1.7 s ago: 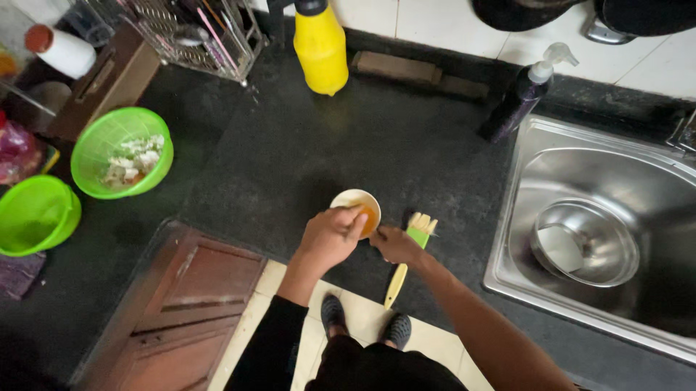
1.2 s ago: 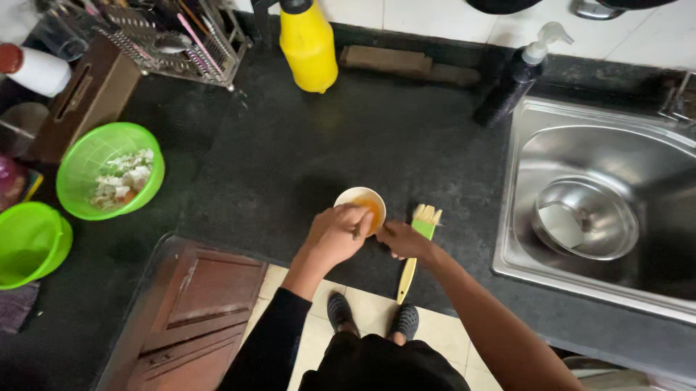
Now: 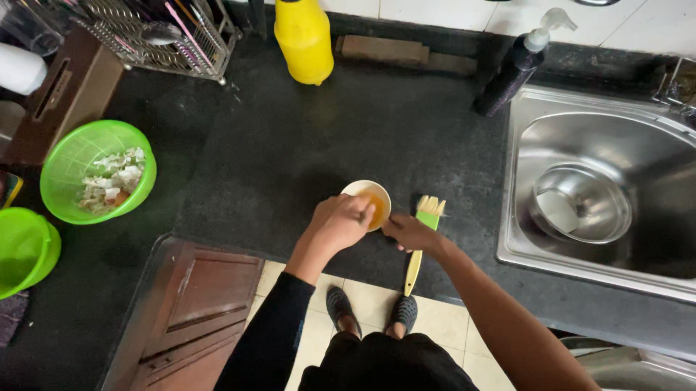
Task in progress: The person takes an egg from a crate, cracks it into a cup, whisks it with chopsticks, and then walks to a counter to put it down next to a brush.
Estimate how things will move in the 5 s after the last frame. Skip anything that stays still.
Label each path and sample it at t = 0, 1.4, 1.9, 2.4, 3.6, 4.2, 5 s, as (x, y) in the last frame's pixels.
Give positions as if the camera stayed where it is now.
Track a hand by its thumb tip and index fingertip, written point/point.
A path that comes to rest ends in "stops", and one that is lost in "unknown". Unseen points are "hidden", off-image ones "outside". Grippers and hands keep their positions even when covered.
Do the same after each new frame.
pair of wooden chopsticks: (362, 216) (366, 213) (358, 205) (358, 203) (359, 201) (358, 193) (355, 200)
left hand: (377, 206)/(372, 211) (383, 204)/(376, 213) (377, 197)/(372, 202) (374, 196)/(369, 203) (376, 190)/(372, 191) (377, 191)/(372, 199) (373, 193)/(373, 201)
right hand: (383, 224)/(386, 232) (382, 225)/(385, 233) (382, 212)/(383, 217) (382, 212)/(384, 218) (379, 213)/(384, 226) stops

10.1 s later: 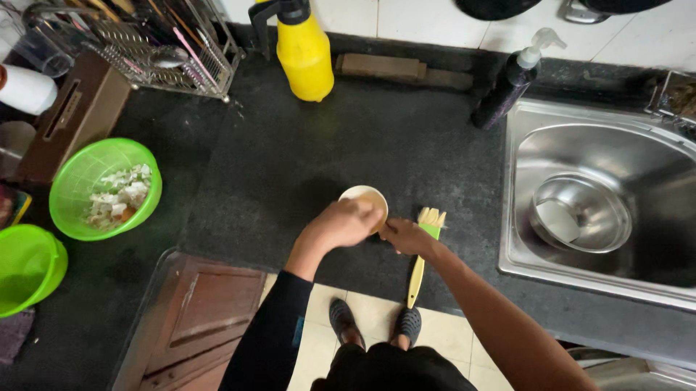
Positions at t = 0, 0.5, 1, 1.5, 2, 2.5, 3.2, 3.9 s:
pair of wooden chopsticks: (362, 215) (354, 209) (356, 212) (357, 210) (358, 206) (359, 199) (359, 207) (355, 211)

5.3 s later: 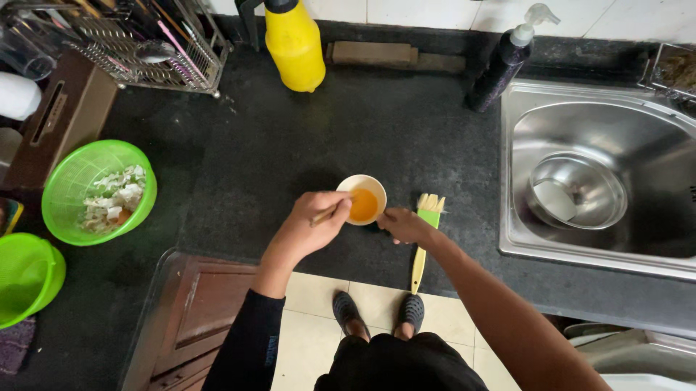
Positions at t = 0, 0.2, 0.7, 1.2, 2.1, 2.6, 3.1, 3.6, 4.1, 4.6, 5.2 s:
cream cup with handle: (361, 200) (360, 200) (365, 196) (552, 220) outside (596, 199) (580, 216) outside outside hidden hidden
pair of wooden chopsticks: (328, 213) (330, 210) (322, 230) (495, 221) (581, 217) hidden hidden hidden hidden hidden hidden
yellow and green pastry brush: (423, 242) (423, 242) (423, 242) (423, 242) (423, 242) (423, 242) (426, 223) outside outside hidden hidden
left hand: (349, 199)/(352, 194) (351, 198)/(356, 193) (340, 220)/(347, 209) (513, 213)/(515, 213) (578, 235)/(581, 220) (455, 213)/(442, 201) (431, 234)/(421, 237) outside outside unknown
right hand: (378, 216)/(382, 227) (377, 215)/(381, 226) (381, 215)/(380, 225) (564, 248)/(542, 254) outside (611, 231)/(581, 234) (592, 250)/(567, 250) outside outside unknown

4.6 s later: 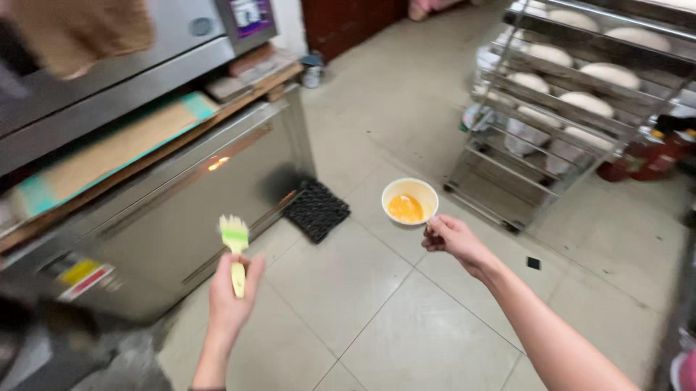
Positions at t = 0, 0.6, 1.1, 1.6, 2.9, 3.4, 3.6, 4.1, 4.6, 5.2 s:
cream cup with handle: (410, 202) (433, 46) outside outside outside outside outside outside outside outside
yellow and green pastry brush: (236, 255) (333, 39) outside outside outside outside outside outside outside outside
left hand: (259, 264)/(250, 261) (332, 29)/(337, 38) outside outside outside outside outside outside outside outside
right hand: (433, 218)/(428, 232) (445, 57)/(441, 68) outside outside outside outside outside outside outside outside

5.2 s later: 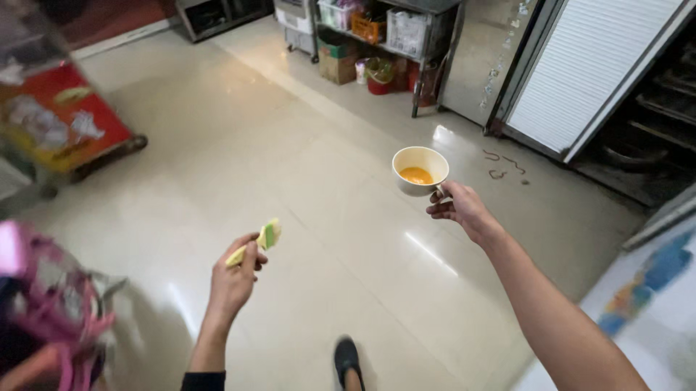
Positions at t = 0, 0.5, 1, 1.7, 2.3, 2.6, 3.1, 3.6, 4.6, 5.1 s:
cream cup with handle: (420, 171) (421, 61) outside outside outside stops
yellow and green pastry brush: (254, 243) (323, 46) outside outside outside outside outside outside outside outside
left hand: (254, 243)/(259, 235) (320, 45)/(324, 50) outside/(324, 3) outside outside outside outside outside outside outside
right hand: (445, 183)/(435, 193) (436, 72)/(429, 81) (424, 5)/(419, 12) outside outside outside/(436, 1) outside outside outside outside

